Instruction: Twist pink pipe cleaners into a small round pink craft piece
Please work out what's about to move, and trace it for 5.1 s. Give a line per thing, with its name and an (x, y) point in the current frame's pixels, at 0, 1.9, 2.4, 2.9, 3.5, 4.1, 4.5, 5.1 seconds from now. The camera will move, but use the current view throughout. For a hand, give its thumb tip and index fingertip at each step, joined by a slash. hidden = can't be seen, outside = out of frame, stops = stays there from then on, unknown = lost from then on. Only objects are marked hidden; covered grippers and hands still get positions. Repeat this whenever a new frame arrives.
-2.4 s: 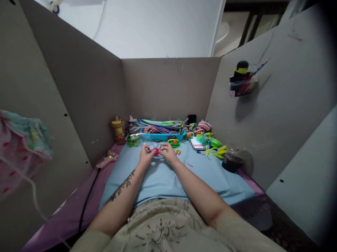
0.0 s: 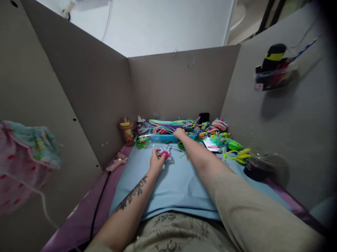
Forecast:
round pink and pale blue woven craft piece: (165, 155) hidden (166, 144) (164, 151) (166, 154) stops
long pink pipe cleaner: hidden (196, 138) (194, 133) (194, 149) (197, 164) stops
right hand: (174, 133)/(174, 132) (212, 144)/(206, 144) (200, 137)/(195, 134) (173, 148)/(167, 146) (170, 156)/(170, 157) (170, 155)/(171, 157) stops

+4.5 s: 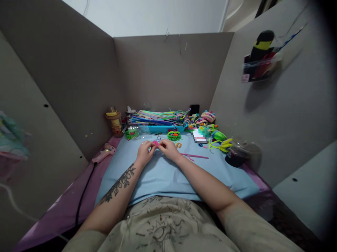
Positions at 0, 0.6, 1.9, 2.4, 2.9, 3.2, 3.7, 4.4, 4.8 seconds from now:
left hand: (156, 147)/(157, 147) (154, 145)/(152, 140) (154, 144)/(149, 138) (153, 144)/(149, 139) (156, 147)/(160, 144) (157, 147)/(159, 146) (158, 149)/(160, 148) (154, 145)/(150, 138) (154, 145)/(151, 138)

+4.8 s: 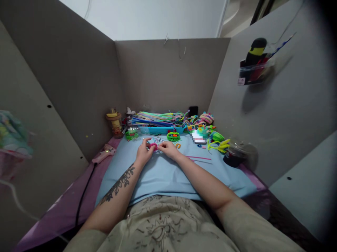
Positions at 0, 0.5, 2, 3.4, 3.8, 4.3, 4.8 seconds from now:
round pink and pale blue woven craft piece: (154, 147) (154, 146) (151, 145) (157, 141) (156, 142) (155, 142) (145, 137)
long pink pipe cleaner: (186, 156) (186, 156) (183, 157) (182, 153) (182, 153) (181, 153) (169, 142)
left hand: (154, 146)/(151, 139) (154, 145)/(150, 139) (152, 144)/(146, 137) (151, 145)/(147, 137) (156, 146)/(152, 142) (156, 146)/(151, 144) (147, 141)/(142, 139)
right hand: (157, 147)/(159, 150) (158, 148)/(159, 150) (156, 148)/(156, 149) (159, 145)/(160, 146) (159, 145)/(160, 146) (158, 146)/(159, 147) (165, 143)/(163, 142)

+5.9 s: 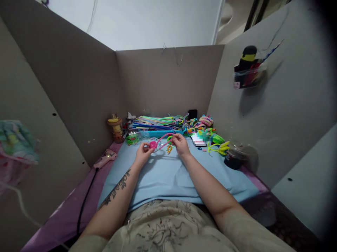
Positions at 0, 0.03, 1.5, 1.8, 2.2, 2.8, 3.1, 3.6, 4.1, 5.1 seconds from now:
round pink and pale blue woven craft piece: (153, 145) (153, 145) (155, 145) (154, 144) (153, 143) (151, 141) (143, 140) (151, 141) (155, 144) (153, 144)
long pink pipe cleaner: (172, 135) (172, 135) (159, 141) (158, 142) (158, 141) (157, 149) (149, 164) (154, 165) (143, 168) (146, 164)
left hand: (155, 149)/(150, 146) (155, 149)/(150, 146) (155, 149)/(151, 146) (155, 149)/(151, 146) (154, 147)/(149, 146) (153, 146)/(147, 146) (146, 143)/(140, 144) (151, 145)/(146, 143) (156, 148)/(155, 143) (156, 148)/(155, 145)
right hand: (173, 136)/(173, 138) (173, 136)/(173, 137) (159, 148)/(160, 151) (156, 149)/(157, 149) (156, 150)/(157, 147) (156, 150)/(160, 145) (149, 168)/(150, 163) (158, 146)/(158, 146) stops

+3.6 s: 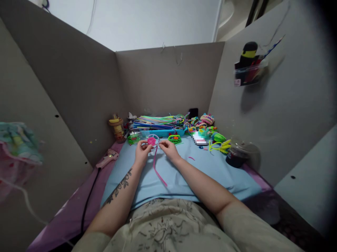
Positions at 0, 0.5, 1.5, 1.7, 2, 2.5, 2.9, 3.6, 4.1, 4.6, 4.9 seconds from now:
long pink pipe cleaner: (155, 165) (144, 167) (147, 163) (146, 163) (148, 163) (157, 165) (154, 166) (163, 166) (169, 158) (168, 155) (163, 140)
left hand: (152, 145)/(147, 143) (157, 148)/(156, 143) (157, 147)/(156, 144) (156, 147)/(155, 144) (156, 147)/(154, 144) (156, 147)/(155, 144) (158, 148)/(156, 144) (157, 149)/(157, 145) (159, 149)/(158, 146) (153, 145)/(152, 142) (153, 146)/(153, 144)
right hand: (159, 145)/(159, 145) (159, 146)/(158, 148) (159, 147)/(158, 148) (160, 147)/(159, 148) (160, 147)/(158, 147) (158, 146)/(157, 147) (158, 145)/(160, 146) (159, 146)/(159, 148) (158, 147)/(162, 151) (156, 153)/(154, 148) (155, 149)/(155, 150)

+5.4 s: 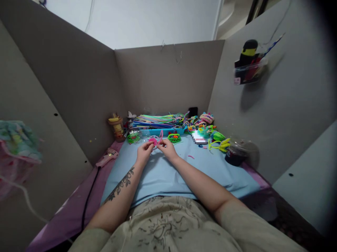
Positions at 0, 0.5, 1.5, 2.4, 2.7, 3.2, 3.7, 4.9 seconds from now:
right hand: (157, 145)/(158, 145) (158, 144)/(160, 148) (160, 141)/(161, 143) (163, 139)/(164, 144) (160, 141)/(162, 147) (161, 140)/(162, 146) (160, 141)/(160, 146) (158, 142)/(161, 148)

